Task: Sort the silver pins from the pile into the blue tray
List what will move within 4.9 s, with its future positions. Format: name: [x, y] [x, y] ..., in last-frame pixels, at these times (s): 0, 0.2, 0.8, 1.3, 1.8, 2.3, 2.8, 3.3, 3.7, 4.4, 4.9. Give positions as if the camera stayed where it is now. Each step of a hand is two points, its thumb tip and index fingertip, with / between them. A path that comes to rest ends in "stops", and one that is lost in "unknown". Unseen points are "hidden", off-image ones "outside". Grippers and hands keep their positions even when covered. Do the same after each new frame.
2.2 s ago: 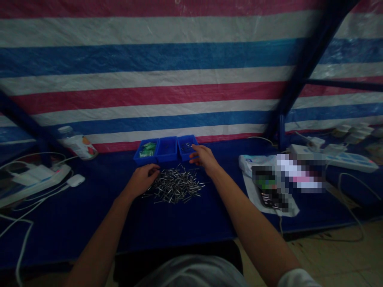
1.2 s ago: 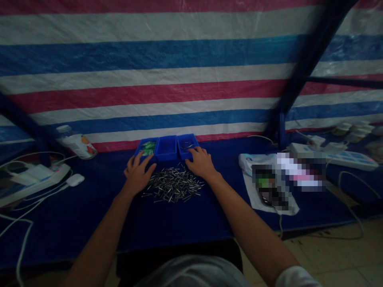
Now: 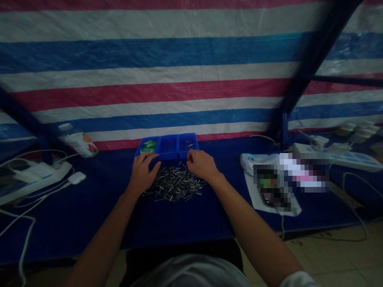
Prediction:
silver pin: hidden hidden hidden hidden hidden hidden [181, 160] [181, 160] [190, 145] hidden hidden
left hand: [159, 162]/[159, 155] [160, 163]/[161, 158] [160, 164]/[162, 160] stops
right hand: [190, 161]/[188, 160] [188, 158]/[188, 156] [188, 156]/[187, 155] [190, 165]/[187, 163] [194, 166]/[187, 165] [194, 162]/[186, 161] [186, 156]/[180, 155] [184, 151]/[188, 159] [192, 143]/[193, 150] [194, 171]/[188, 170] [190, 172]/[191, 171]

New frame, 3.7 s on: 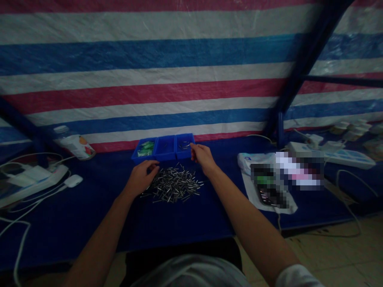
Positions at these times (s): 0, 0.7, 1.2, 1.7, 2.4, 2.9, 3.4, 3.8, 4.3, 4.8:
left hand: [159, 167]/[160, 163] [159, 167]/[160, 164] [159, 167]/[160, 164] [159, 167]/[160, 163] [160, 167]/[160, 164] [160, 167]/[161, 164] [160, 167]/[160, 163] [166, 169]/[166, 167] [168, 171]/[168, 174] [168, 171]/[168, 176]
right hand: [190, 143]/[191, 151] [192, 172]/[186, 171] [189, 172]/[189, 172] [189, 172]/[189, 171] [187, 169]/[187, 167] [183, 167]/[185, 167] [183, 168]/[185, 168] [177, 170]/[177, 171] [174, 174]/[174, 173] [172, 175]/[174, 174]

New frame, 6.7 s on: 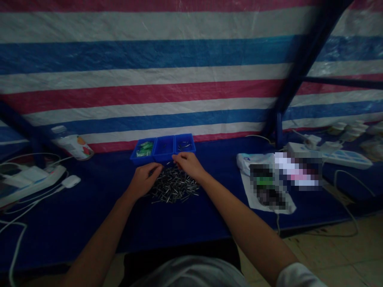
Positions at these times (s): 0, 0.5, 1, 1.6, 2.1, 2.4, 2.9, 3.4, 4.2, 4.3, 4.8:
right hand: [172, 155]/[174, 163] [177, 167]/[178, 165] [181, 167]/[178, 169] [181, 168]/[178, 166] [179, 166]/[178, 167] [176, 162]/[176, 163] [166, 168]/[166, 165] [163, 170]/[166, 169] [165, 165]/[165, 165] stops

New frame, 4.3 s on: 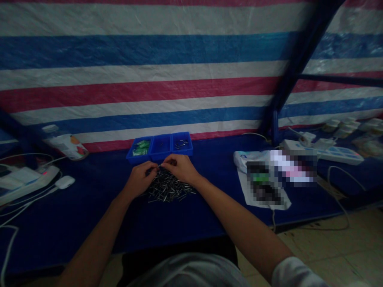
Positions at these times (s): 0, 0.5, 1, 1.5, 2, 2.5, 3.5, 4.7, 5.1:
left hand: [157, 169]/[160, 170] [156, 169]/[160, 170] [157, 169]/[159, 170] [156, 169]/[159, 170] [155, 169]/[159, 169] [156, 166]/[158, 163] [157, 164]/[159, 164] [157, 167]/[155, 170] [159, 172]/[157, 174]
right hand: [161, 165]/[162, 166] [162, 164]/[161, 166] [163, 164]/[161, 166] [162, 165]/[161, 166] [162, 166]/[161, 167] [165, 159]/[163, 159] [176, 169]/[166, 167] [167, 166]/[160, 159] [163, 170]/[156, 166]

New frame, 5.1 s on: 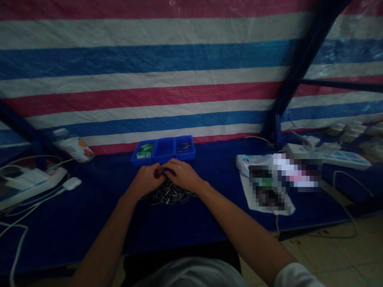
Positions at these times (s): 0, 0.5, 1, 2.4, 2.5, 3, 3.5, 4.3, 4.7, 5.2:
left hand: [162, 175]/[160, 177] [165, 172]/[164, 174] [165, 171]/[165, 174] [161, 169]/[162, 169] [162, 171]/[163, 169] [166, 172]/[168, 174] [165, 171]/[168, 172] stops
right hand: [166, 173]/[160, 169] [167, 172]/[165, 171] [167, 174]/[162, 169] [185, 161]/[180, 161] [181, 164]/[174, 165] [175, 173]/[169, 172] [177, 164]/[166, 163] [189, 148]/[189, 154] [197, 163]/[200, 162] [234, 172]/[235, 171]

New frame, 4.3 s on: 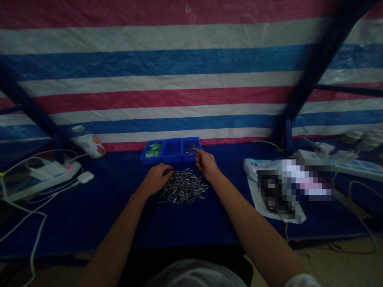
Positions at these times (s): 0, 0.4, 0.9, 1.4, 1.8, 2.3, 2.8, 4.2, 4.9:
left hand: [173, 171]/[175, 170] [172, 171]/[174, 170] [171, 170]/[173, 169] [172, 172]/[174, 172] [172, 171]/[174, 173] [172, 167]/[172, 170] [170, 163]/[170, 166] [155, 170]/[158, 169] [150, 186]/[152, 180]
right hand: [196, 149]/[197, 154] [205, 164]/[207, 163] [242, 175]/[243, 173] [181, 174]/[176, 170] [180, 172]/[176, 172] [176, 169]/[174, 170] [178, 155]/[178, 151] [171, 181]/[171, 178] [167, 182]/[166, 172]

